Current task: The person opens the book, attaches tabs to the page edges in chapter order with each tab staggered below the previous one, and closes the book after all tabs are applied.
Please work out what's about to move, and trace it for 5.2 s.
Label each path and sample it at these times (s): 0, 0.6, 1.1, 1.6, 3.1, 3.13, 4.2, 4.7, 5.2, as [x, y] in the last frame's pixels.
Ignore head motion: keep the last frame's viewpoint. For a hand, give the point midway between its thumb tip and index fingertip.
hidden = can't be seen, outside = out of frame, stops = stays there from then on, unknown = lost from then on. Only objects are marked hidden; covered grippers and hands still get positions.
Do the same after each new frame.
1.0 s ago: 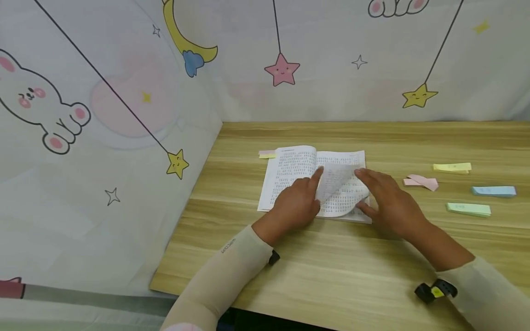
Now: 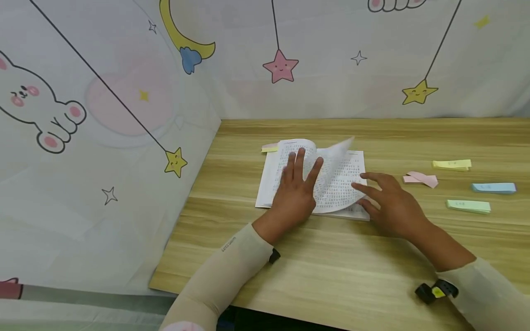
left hand: [312, 181] [310, 195] [313, 196] [315, 181] [314, 206] [314, 207] [312, 197] [309, 190] [317, 201]

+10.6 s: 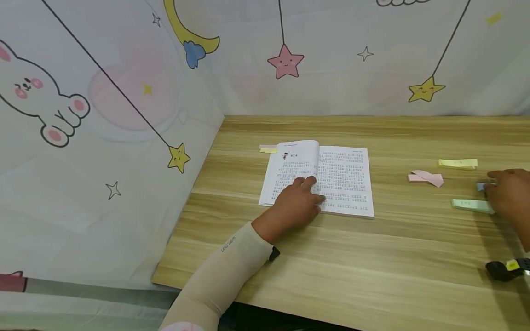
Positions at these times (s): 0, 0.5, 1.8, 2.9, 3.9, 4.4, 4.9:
single blue sticky tab: hidden hidden hidden [377, 158] [379, 162] [379, 162] [304, 133]
left hand: [316, 202] [316, 202] [316, 203] [316, 203] [319, 206] [317, 201] [311, 173]

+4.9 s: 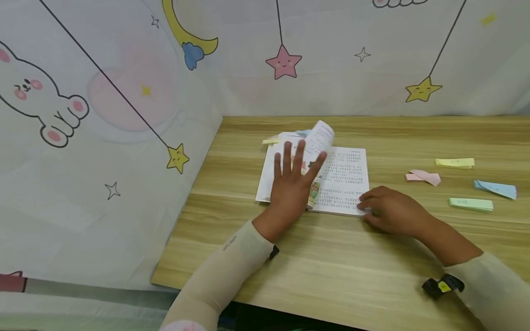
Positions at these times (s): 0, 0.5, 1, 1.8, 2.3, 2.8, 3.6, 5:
single blue sticky tab: [301, 133] [276, 148] stops
left hand: [309, 173] [316, 205] [304, 167] [318, 188] [318, 185] [319, 203] [320, 203] [313, 183]
right hand: [357, 212] [357, 207] [359, 201] [357, 195] [360, 196] [358, 199] stops

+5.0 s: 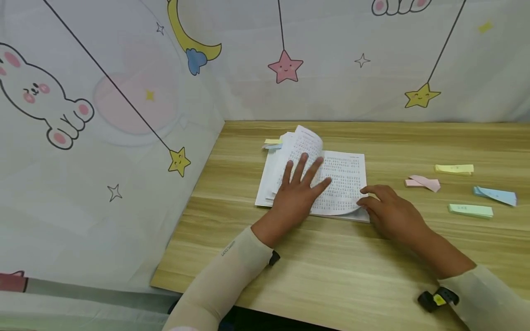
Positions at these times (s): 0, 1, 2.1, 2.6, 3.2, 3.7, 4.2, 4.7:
left hand: [313, 187] [315, 197] [317, 204] [316, 185] [314, 184] [316, 201] [319, 200] [315, 184]
right hand: [357, 207] [356, 205] [354, 203] [355, 203] [354, 198] [353, 200] [355, 201] [352, 197]

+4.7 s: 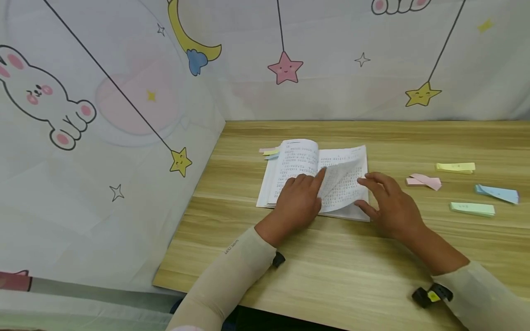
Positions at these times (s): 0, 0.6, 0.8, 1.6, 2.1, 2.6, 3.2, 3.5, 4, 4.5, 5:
left hand: [316, 184] [320, 189] [304, 171] [316, 210] [316, 197] [310, 184] [314, 205] stops
right hand: [353, 196] [345, 196] [344, 204] [352, 208] [357, 206] [352, 212] [353, 215] [367, 211] [435, 199] [458, 209] [454, 209]

